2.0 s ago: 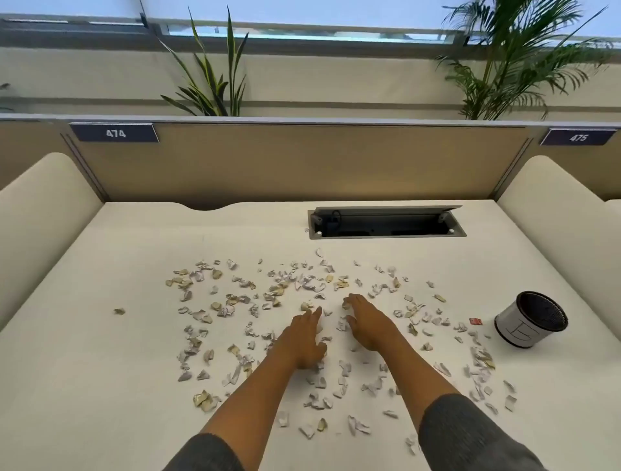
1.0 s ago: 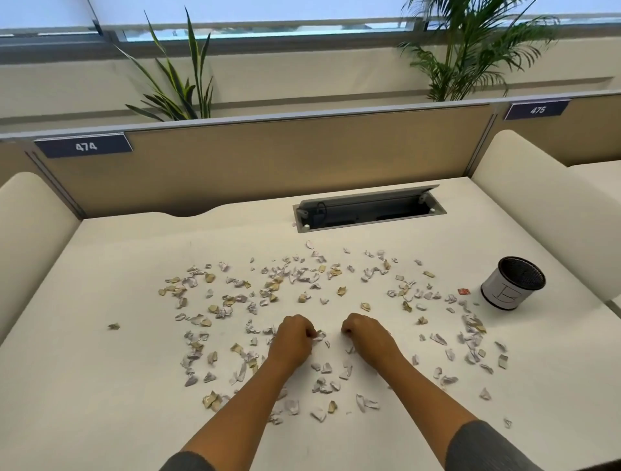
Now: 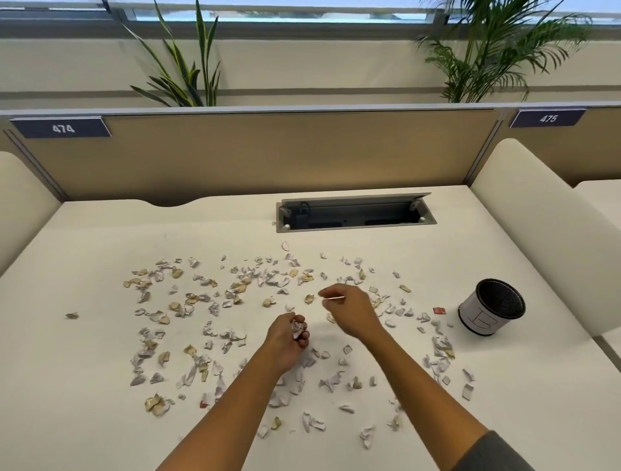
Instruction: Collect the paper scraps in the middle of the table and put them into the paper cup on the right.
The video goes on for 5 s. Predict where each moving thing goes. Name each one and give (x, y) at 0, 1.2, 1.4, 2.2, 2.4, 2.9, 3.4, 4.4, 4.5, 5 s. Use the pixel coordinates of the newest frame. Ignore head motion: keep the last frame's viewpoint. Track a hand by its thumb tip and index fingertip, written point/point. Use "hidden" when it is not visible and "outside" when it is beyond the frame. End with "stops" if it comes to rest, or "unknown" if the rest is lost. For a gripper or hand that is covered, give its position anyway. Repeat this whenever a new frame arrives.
bunch of white paper scraps: (298, 329) (331, 323) (333, 322) (360, 322) (376, 323) (406, 333) (507, 294) hidden hidden hidden
pinch of white paper scraps: (333, 297) (407, 303) (457, 287) hidden hidden hidden hidden hidden hidden hidden
red and white paper scraps: (440, 311) (440, 311) (440, 311) (440, 311) (440, 311) (440, 311) (440, 311) (419, 325) (416, 325) (416, 336)
pinch of pale paper scraps: hidden hidden hidden hidden hidden (393, 338) (393, 338) (399, 348) (397, 347) (389, 352)
left hand: (294, 317)/(302, 321) (327, 312)/(337, 317) (329, 313)/(339, 317) (352, 313)/(367, 317) (363, 302)/(380, 315) (380, 301)/(388, 310) (364, 317)/(357, 309) (388, 343)/(385, 350) (386, 342)/(382, 348) (374, 346)/(379, 350)
right hand: (325, 301)/(320, 293) (403, 293)/(401, 286) (456, 279)/(453, 272) (469, 282)/(463, 274) (414, 303)/(402, 296) (407, 316)/(396, 309) (521, 270)/(493, 268) (419, 326)/(414, 311) (424, 329)/(415, 317) (434, 337)/(417, 333)

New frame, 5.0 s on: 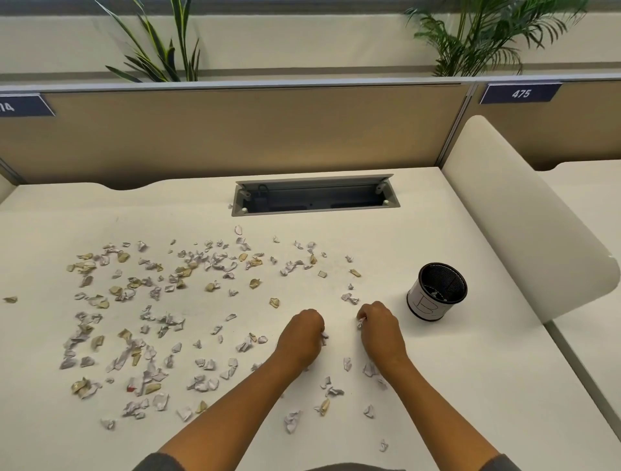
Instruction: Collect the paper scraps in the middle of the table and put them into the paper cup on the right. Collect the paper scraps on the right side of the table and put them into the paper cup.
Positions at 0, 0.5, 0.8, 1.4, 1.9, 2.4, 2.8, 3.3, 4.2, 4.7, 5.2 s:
red and white paper scraps: (361, 320) (435, 282) hidden hidden hidden hidden hidden hidden hidden hidden hidden
pinch of pale paper scraps: (324, 337) (331, 314) (387, 291) (435, 274) hidden hidden hidden hidden hidden hidden hidden
white and tan paper scraps: hidden (384, 338) (384, 338) (384, 338) (384, 338) (373, 342) (358, 338) (346, 333) (354, 318) (433, 276) (431, 279)
pinch of white paper scraps: hidden hidden hidden hidden (377, 355) (377, 355) (382, 329) (372, 344) (455, 272) hidden hidden
left hand: (314, 331)/(319, 335) (329, 315)/(331, 313) (388, 293)/(382, 293) (425, 270)/(431, 263) (377, 289)/(388, 286) (364, 359)/(375, 343) (343, 336)/(350, 341) (333, 332)/(338, 336) (354, 319)/(355, 315) (430, 286)/(431, 281) (421, 275)/(431, 271)
right hand: (375, 322)/(360, 318) (436, 282)/(435, 274) (460, 294)/(455, 271) (470, 291)/(465, 272) (420, 293)/(410, 280) (387, 330)/(384, 297) (382, 329)/(379, 319) (384, 353)/(378, 356) (457, 266)/(456, 263) (458, 284)/(453, 275) (465, 288)/(458, 279)

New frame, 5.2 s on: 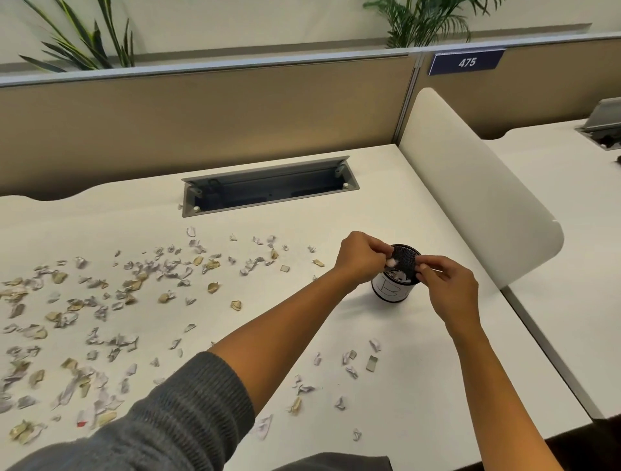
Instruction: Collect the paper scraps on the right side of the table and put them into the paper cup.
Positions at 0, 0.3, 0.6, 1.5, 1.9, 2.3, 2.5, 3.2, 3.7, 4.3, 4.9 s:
small bunch of paper scraps: (372, 362) (372, 362) (372, 362) (370, 351) (340, 356) (333, 339) (366, 292) (413, 263) hidden hidden hidden
small bunch of paper scraps: (349, 360) (349, 360) (349, 360) (336, 354) (308, 341) (298, 331) (324, 301) (394, 262) hidden hidden hidden
pinch of pale paper scraps: hidden hidden hidden hidden hidden hidden hidden hidden (302, 390) (289, 397) (276, 403)
left hand: (380, 260)/(390, 255) (349, 260)/(366, 256) (322, 290)/(335, 286) (334, 358)/(339, 352) (305, 339)/(307, 343) (300, 333)/(304, 331) (327, 300)/(329, 298) (387, 255)/(391, 252) (372, 283)/(378, 282) (311, 398)/(321, 367) (278, 395)/(281, 394)
right hand: (424, 268)/(416, 260) (425, 267)/(416, 257) (403, 274)/(394, 266) (350, 367)/(359, 347) (333, 364)/(332, 359) (334, 336)/(334, 336) (368, 286)/(368, 284) (422, 263)/(415, 254) (404, 269)/(393, 262) (336, 343)/(337, 331) (309, 382)/(334, 379)

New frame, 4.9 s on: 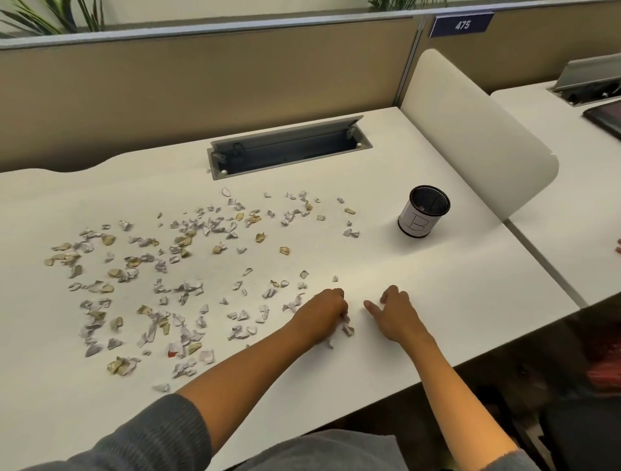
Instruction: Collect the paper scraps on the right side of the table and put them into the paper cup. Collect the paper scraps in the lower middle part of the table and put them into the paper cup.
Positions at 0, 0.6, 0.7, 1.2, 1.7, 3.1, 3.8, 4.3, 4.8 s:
pinch of pale paper scraps: (343, 317) (299, 281) (290, 276) (286, 269) (301, 256) hidden hidden hidden hidden
handful of crumpled paper scraps: (294, 303) (294, 303) (294, 303) (299, 288) (328, 259) (453, 178) hidden hidden hidden
left hand: (341, 314)/(341, 314) (294, 285)/(297, 281) (289, 281)/(291, 277) (284, 276)/(286, 270) (300, 265)/(300, 259) (334, 232)/(342, 229) (313, 227)/(312, 224) (316, 216)/(303, 199) (305, 229)/(306, 228)
right hand: (364, 301)/(382, 299) (301, 328)/(318, 295) (292, 330)/(308, 292) (294, 298)/(293, 295) (318, 263)/(316, 260) (442, 171)/(431, 170) (395, 181)/(388, 179) (359, 216)/(352, 204) (341, 217)/(338, 203)

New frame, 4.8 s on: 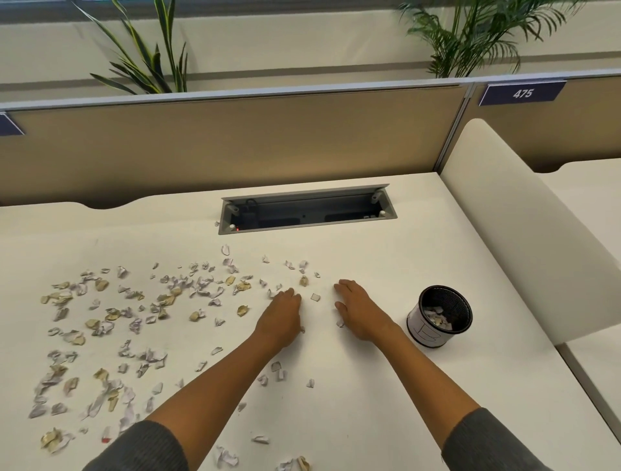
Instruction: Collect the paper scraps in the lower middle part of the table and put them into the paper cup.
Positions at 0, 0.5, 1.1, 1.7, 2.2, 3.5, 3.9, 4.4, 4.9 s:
small bunch of white paper scraps: (343, 315) (343, 336) (343, 358) (446, 314) hidden hidden hidden hidden hidden
small bunch of white paper scraps: (290, 299) (284, 327) (277, 348) (334, 333) (440, 309) hidden hidden hidden hidden
pinch of white paper scraps: hidden hidden hidden hidden hidden (260, 389) (260, 389) (234, 420) (229, 429)
left hand: (292, 310)/(295, 307) (272, 340)/(283, 343) (266, 361)/(274, 360) (330, 338)/(336, 335) (430, 309)/(436, 307) (257, 352)/(270, 329) (244, 400)/(253, 355) (238, 407)/(249, 394) (223, 426)/(246, 397)
right hand: (336, 303)/(338, 283) (350, 339)/(342, 339) (350, 358)/(344, 361) (450, 309)/(446, 304) (464, 316)/(459, 297) (332, 346)/(317, 330) (286, 371)/(285, 338) (260, 428)/(250, 397) outside/(274, 462)

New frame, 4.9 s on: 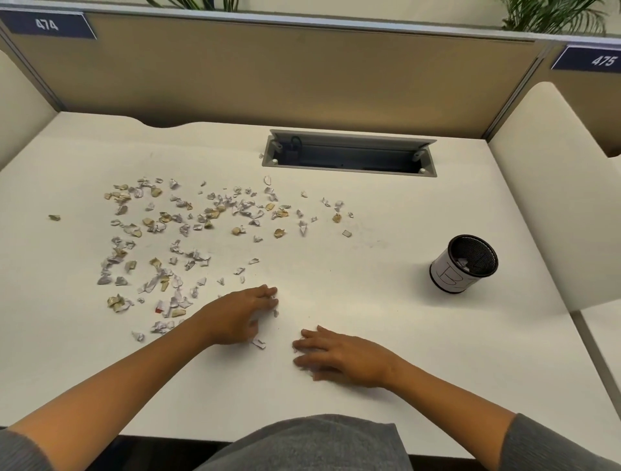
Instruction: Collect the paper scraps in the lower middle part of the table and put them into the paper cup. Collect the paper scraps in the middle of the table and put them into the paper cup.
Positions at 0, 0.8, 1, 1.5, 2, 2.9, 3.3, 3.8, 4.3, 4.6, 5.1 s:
white and yellow paper scraps: (303, 357) (356, 291) (414, 258) (479, 262) hidden hidden hidden hidden hidden hidden hidden
pinch of white paper scraps: (271, 307) (274, 296) (282, 287) (371, 253) (487, 235) hidden hidden hidden hidden hidden hidden
pinch of pale paper scraps: hidden hidden hidden hidden hidden hidden (257, 216) (261, 222) (261, 231) (259, 233) (282, 236)
tan and white paper scraps: (337, 218) (337, 218) (337, 218) (337, 218) (337, 218) (337, 218) (337, 218) (337, 218) (285, 213) (279, 231) (308, 241)
left hand: (257, 318)/(277, 301) (265, 295)/(273, 296) (274, 290)/(284, 288) (364, 260)/(374, 254) (465, 246)/(480, 242) (323, 247)/(317, 225) (272, 231)/(257, 206) (259, 231)/(262, 236) (247, 234)/(257, 235) (249, 239)/(258, 238) (279, 244)/(282, 240)
right hand: (311, 370)/(296, 352) (358, 295)/(355, 291) (413, 263)/(414, 256) (485, 259)/(490, 241) (498, 264)/(503, 248) (429, 250)/(424, 236) (383, 253)/(376, 242) (335, 221)/(341, 205) (278, 225)/(292, 204) (285, 234)/(279, 232) (317, 247)/(315, 247)

